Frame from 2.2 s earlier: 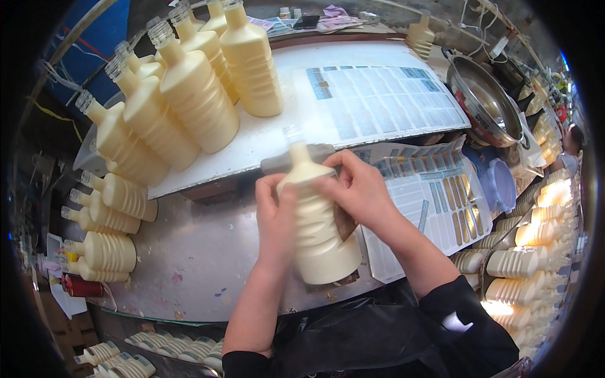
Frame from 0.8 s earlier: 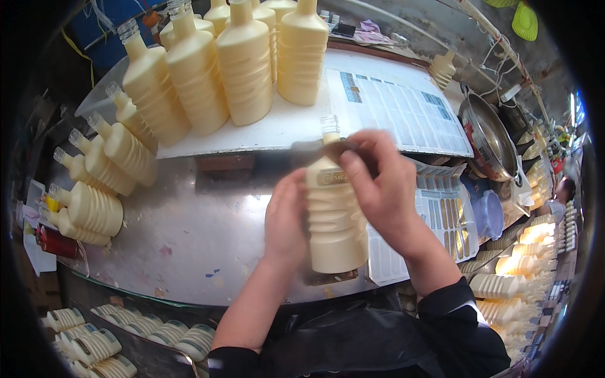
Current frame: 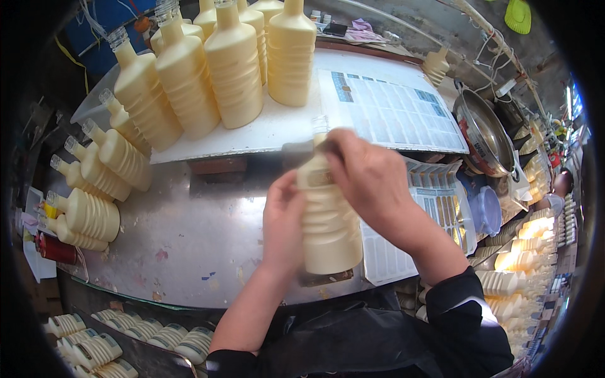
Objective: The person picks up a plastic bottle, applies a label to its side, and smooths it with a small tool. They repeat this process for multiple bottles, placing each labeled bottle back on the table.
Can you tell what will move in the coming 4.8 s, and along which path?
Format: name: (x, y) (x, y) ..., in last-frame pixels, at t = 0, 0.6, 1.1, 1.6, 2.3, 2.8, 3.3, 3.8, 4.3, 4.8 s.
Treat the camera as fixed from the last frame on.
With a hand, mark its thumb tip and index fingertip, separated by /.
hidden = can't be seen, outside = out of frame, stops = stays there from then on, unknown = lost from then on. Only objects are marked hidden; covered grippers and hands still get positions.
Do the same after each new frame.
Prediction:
cream ribbed bottle with gold label: (328, 212) (328, 213) (325, 214) (325, 210) (330, 210) (327, 208) (327, 206) (339, 227) (327, 210) (325, 207)
flat brown scraper: (328, 148) (338, 140) (316, 136) (352, 138) (345, 135) (349, 137) (327, 138) (345, 138) (359, 138) hidden
pale blue label with gold square: (345, 94) (345, 94) (345, 94) (345, 94) (345, 94) (345, 94) (345, 94) (345, 94) (345, 94) (357, 107)
left hand: (306, 191)/(300, 172) (310, 193)/(296, 172) (305, 196)/(293, 175) (311, 173)/(300, 169) (319, 203)/(289, 164) (340, 221)/(303, 173) (345, 225)/(289, 181) (352, 218)/(309, 176) (339, 224)/(290, 176) (340, 227)/(285, 181)
right hand: (334, 155)/(338, 146) (344, 130)/(349, 114) (322, 140)/(327, 125) (356, 138)/(360, 122) (352, 130)/(355, 113) (354, 136)/(356, 121) (334, 136)/(337, 123) (296, 149)/(300, 139) (362, 139)/(369, 123) (347, 107)/(346, 108)

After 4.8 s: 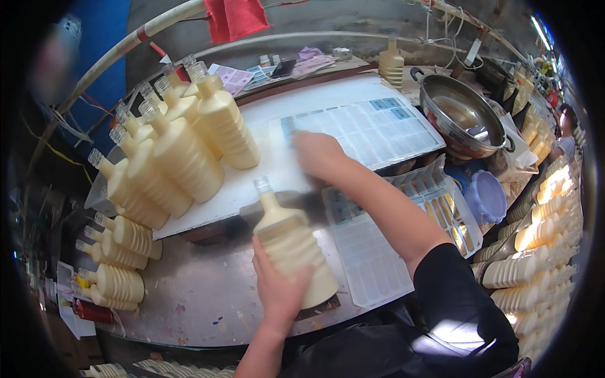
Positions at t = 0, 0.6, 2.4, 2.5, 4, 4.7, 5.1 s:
pale blue label with gold square: (306, 148) (323, 158) (309, 286) stops
left hand: (309, 267)/(253, 237) (309, 273)/(259, 246) (294, 285)/(270, 265) (294, 285)/(271, 265) (295, 287)/(270, 264) (280, 289)/(267, 265) (297, 297)/(272, 273)
right hand: (299, 150)/(301, 149) (344, 182)/(335, 173) (318, 284)/(322, 251) (318, 284)/(322, 251) (319, 282)/(320, 254) (330, 268)/(321, 252) (341, 273)/(327, 258)

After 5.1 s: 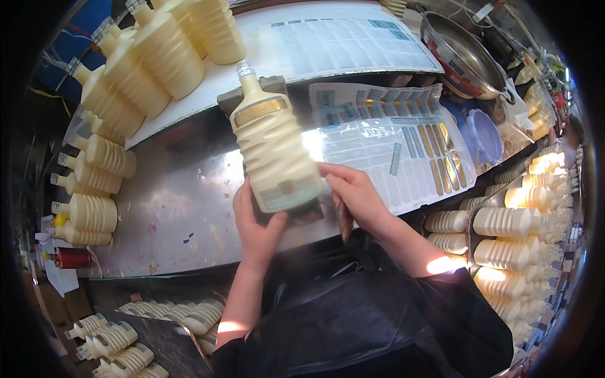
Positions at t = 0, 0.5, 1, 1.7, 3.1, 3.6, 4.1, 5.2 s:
flat brown scraper: (343, 219) (344, 236) (352, 211) (337, 221) (320, 189) (333, 191) (336, 174) (322, 173)
pale blue label with gold square: (288, 193) (278, 196) (301, 184) (290, 192) (288, 192) (289, 193) (289, 191) (300, 190)
left hand: (277, 205)/(250, 176) (279, 206)/(254, 178) (295, 204)/(258, 176) (264, 191)/(253, 177) (257, 183)/(248, 167) (258, 192)/(247, 171) (287, 207)/(250, 179) (296, 203)/(260, 176)
right hand: (327, 178)/(312, 162) (332, 193)/(309, 168) (328, 165)/(314, 170) (307, 181)/(301, 162) (320, 188)/(327, 172) (335, 183)/(337, 170) (337, 183)/(333, 167) (320, 176)/(326, 165)

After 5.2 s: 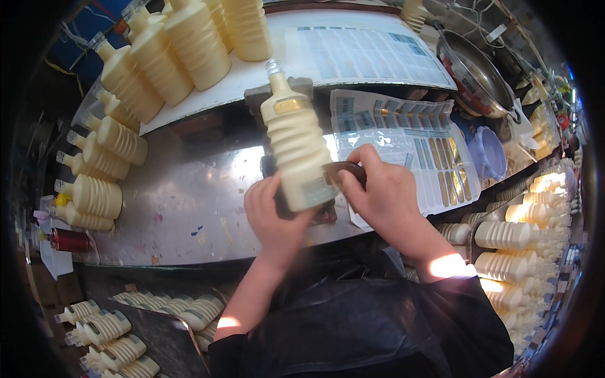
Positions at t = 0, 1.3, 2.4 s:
flat brown scraper: (343, 174) (339, 195) (333, 197)
pale blue label with gold square: (319, 190) (307, 192) (299, 194)
left hand: (312, 203)/(281, 172) (276, 187)/(266, 173) (243, 153)/(240, 141)

